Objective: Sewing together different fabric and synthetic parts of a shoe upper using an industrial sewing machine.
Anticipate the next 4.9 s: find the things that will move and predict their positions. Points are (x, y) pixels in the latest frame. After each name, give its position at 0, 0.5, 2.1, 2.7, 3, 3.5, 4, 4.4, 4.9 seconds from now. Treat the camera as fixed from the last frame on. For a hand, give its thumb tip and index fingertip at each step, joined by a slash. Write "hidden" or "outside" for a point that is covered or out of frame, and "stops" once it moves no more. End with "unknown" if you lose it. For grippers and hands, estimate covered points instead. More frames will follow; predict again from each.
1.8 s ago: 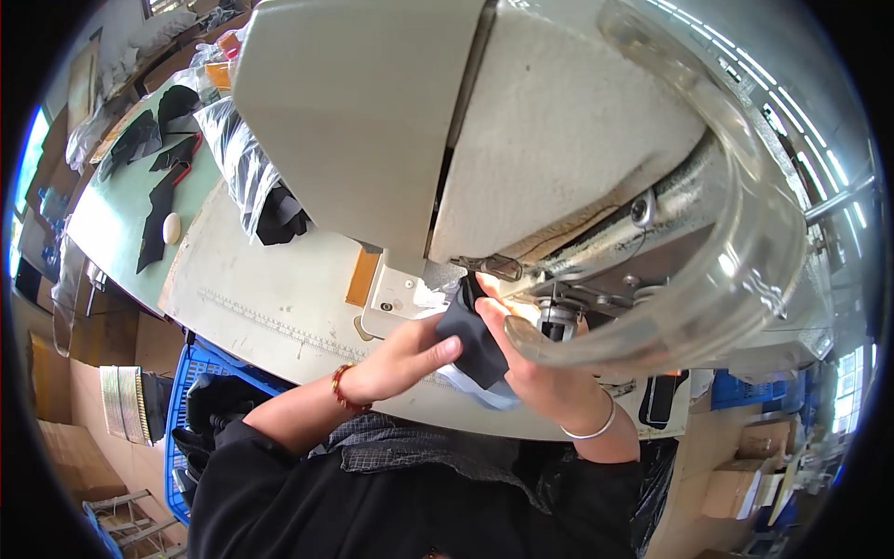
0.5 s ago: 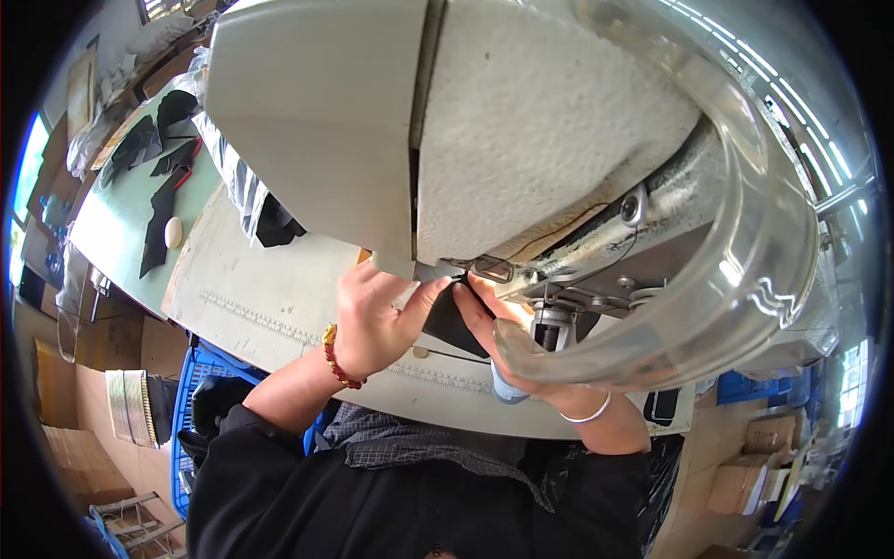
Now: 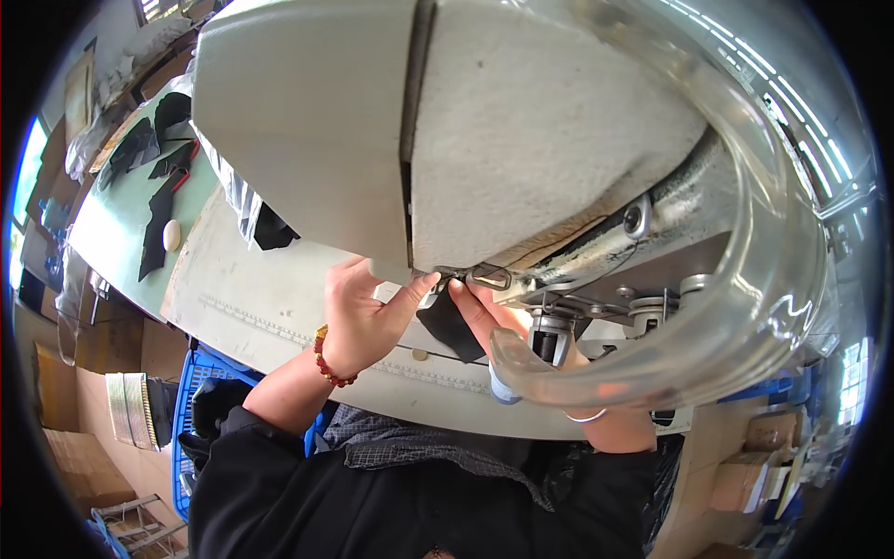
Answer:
black and grey shoe upper: (455, 324) (456, 331) (471, 341) (459, 314) (458, 313) (468, 328) (473, 326) (482, 327) (496, 329)
left hand: (432, 276)/(427, 268) (438, 277)/(430, 265) (431, 316)/(446, 302) (424, 294)/(435, 277) (423, 290)/(433, 275) (424, 308)/(429, 304) (427, 308)/(444, 298) (427, 304)/(446, 294) (438, 309)/(459, 289)
right hand: (486, 319)/(457, 287) (494, 320)/(462, 289) (510, 320)/(489, 297) (554, 328)/(520, 302) (555, 286)/(531, 280) (542, 279)/(500, 279) (537, 281)/(504, 269) (526, 310)/(491, 291) (542, 298)/(490, 276)

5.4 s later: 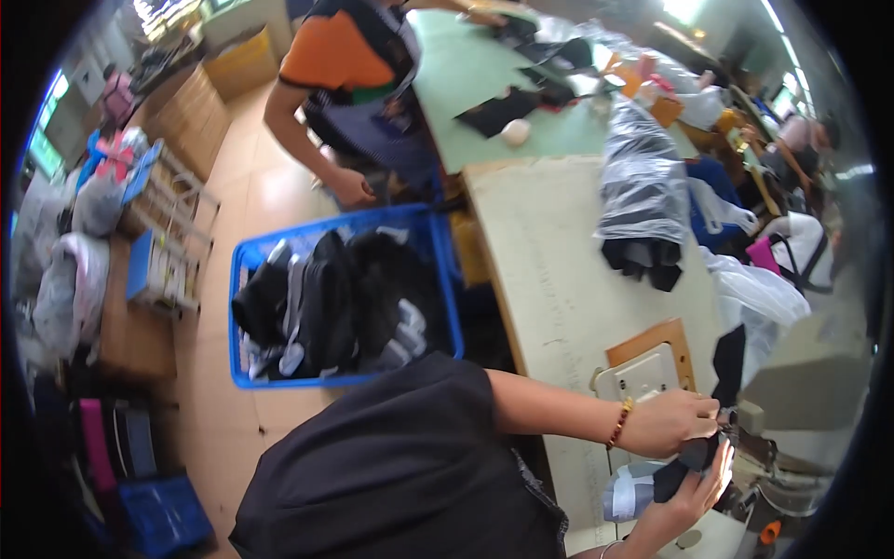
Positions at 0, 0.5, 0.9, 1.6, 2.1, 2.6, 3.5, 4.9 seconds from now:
black and grey shoe upper: (682, 464) (688, 460) (693, 460) (683, 459) (675, 438) (653, 456) (638, 454) (667, 449)
left hand: (689, 440)/(710, 430) (656, 500)/(670, 485) (683, 466)/(691, 472) (686, 446)/(668, 451) (648, 449)/(622, 442) (668, 423)/(687, 431) (662, 428)/(671, 433) (667, 418)/(679, 429)
right hand: (691, 473)/(709, 451) (683, 476)/(705, 455) (674, 478)/(696, 462) (633, 493)/(639, 471) (666, 448)/(652, 457) (639, 453)/(652, 441) (632, 461)/(641, 449) (657, 452)/(660, 440)

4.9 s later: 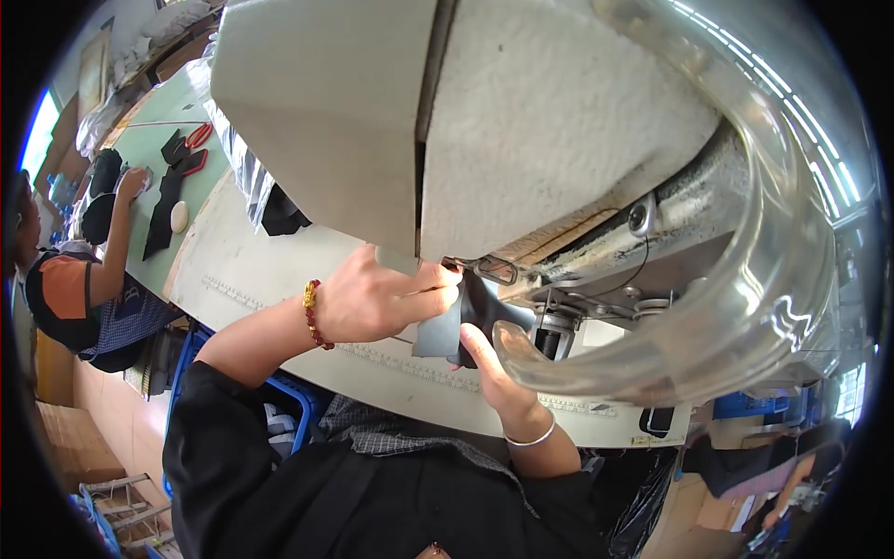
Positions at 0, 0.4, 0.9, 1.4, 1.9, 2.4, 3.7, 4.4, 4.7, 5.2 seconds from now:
left hand: (424, 301)/(444, 299) (423, 313)/(444, 308) (416, 330)/(434, 319) (415, 319)/(428, 308) (422, 330)/(426, 311) (427, 326)/(431, 315) (420, 329)/(425, 324) (424, 309)/(432, 306) (431, 304)/(440, 299) (427, 298)/(443, 291)
right hand: (467, 327)/(459, 314) (459, 343)/(451, 335) (457, 347)/(436, 349) (451, 348)/(436, 348) (449, 349)/(430, 348) (447, 350)/(428, 348) (478, 344)/(488, 295) (487, 335)/(498, 293) (491, 331)/(502, 293) (497, 322)/(509, 294)

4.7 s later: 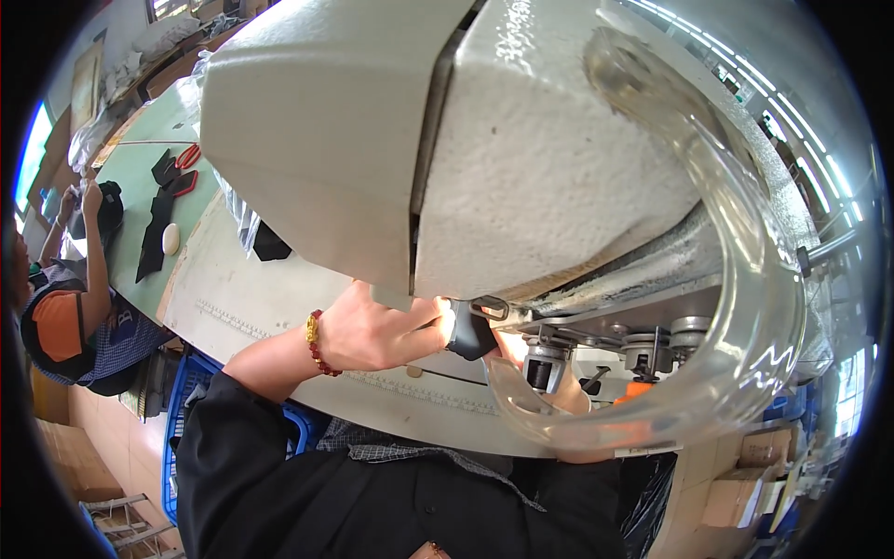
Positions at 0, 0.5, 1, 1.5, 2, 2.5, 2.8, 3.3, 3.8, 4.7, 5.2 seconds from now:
black and grey shoe upper: (469, 331) (467, 328) (475, 332) (482, 336) (478, 321) (485, 320) (416, 269) (392, 316) (383, 317) (383, 318) (373, 317)
small metal thread snips: (610, 412) (610, 412) (610, 412) (610, 412) (610, 412) (610, 412) hidden hidden hidden (579, 424) (482, 341)
left hand: (425, 329)/(433, 325) (420, 323)/(435, 316) (415, 321)/(440, 313) (413, 301)/(436, 293) (409, 255)/(420, 240) (422, 241)/(427, 226) (405, 319)/(410, 280) (449, 323)/(450, 278) (453, 315)/(442, 290) (451, 304)/(438, 289) (443, 304)/(437, 302)
right hand: (484, 352)/(494, 314) (490, 343)/(500, 315) (471, 354)/(485, 330) (812, 376)/(805, 362) (830, 329)/(827, 332) (820, 393)/(823, 379) (593, 416)/(602, 401) (607, 407)/(609, 391) (609, 411)/(607, 397) (590, 409)/(584, 405) (467, 320)/(484, 317)

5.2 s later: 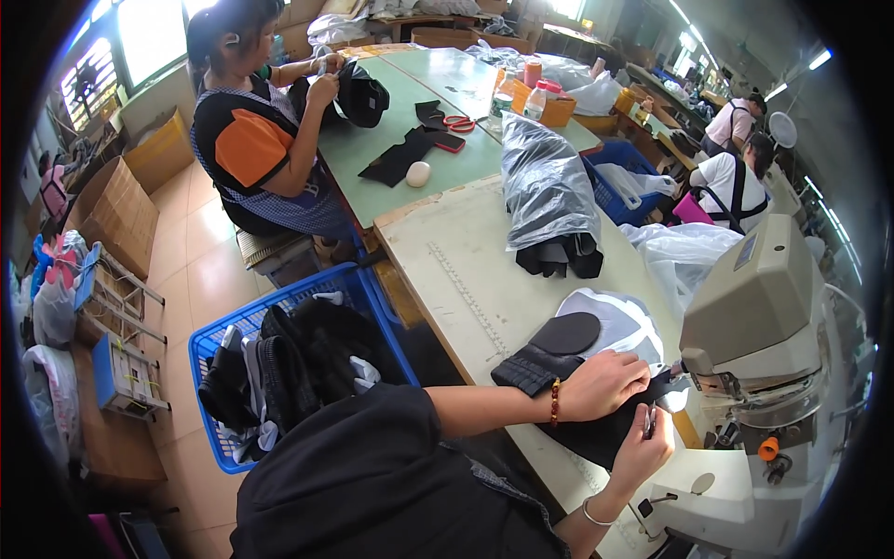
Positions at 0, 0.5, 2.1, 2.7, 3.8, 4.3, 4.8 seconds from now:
black and grey shoe upper: (594, 363) (587, 365) (583, 374) (591, 372) (583, 381) stops
small metal thread snips: (650, 422) (643, 425) (637, 412) (632, 414) (671, 425) (651, 420) (653, 404)
left hand: (642, 385)/(640, 381) (630, 384)/(638, 384) (634, 374)/(629, 374) (634, 381)/(631, 381) (677, 378)/(673, 377) (650, 398)/(647, 396) (611, 385)/(608, 388)
right hand: (643, 405)/(650, 410) (636, 409)/(632, 409) (623, 417)/(642, 414) (620, 418)/(636, 416) (664, 403)/(664, 406) (656, 397)/(672, 376) (668, 379)/(666, 386)

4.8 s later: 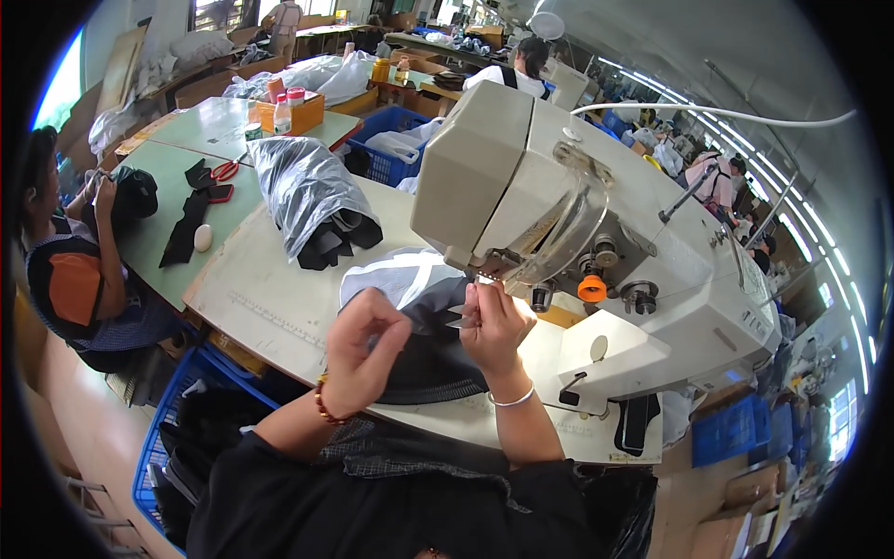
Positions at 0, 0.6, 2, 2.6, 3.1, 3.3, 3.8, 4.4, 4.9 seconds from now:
small metal thread snips: (464, 317) (506, 306) (472, 312) (467, 312) (465, 311) (468, 309) (458, 309) (478, 393) (503, 398)
left hand: (400, 324)/(398, 329) (318, 402)/(313, 401) (521, 251)/(531, 270) (502, 214)/(486, 230) (492, 205)/(501, 210) (481, 190)/(503, 190) (510, 224)/(547, 190) (476, 298)/(465, 253) (495, 293)/(484, 246)
right hand: (472, 288)/(474, 295) (485, 280)/(482, 286) (465, 287)/(470, 271) (463, 286)/(467, 276) (461, 287)/(467, 272) (462, 289)/(468, 272) (466, 311)/(473, 313) (461, 387)/(472, 406) (484, 397)/(489, 417)

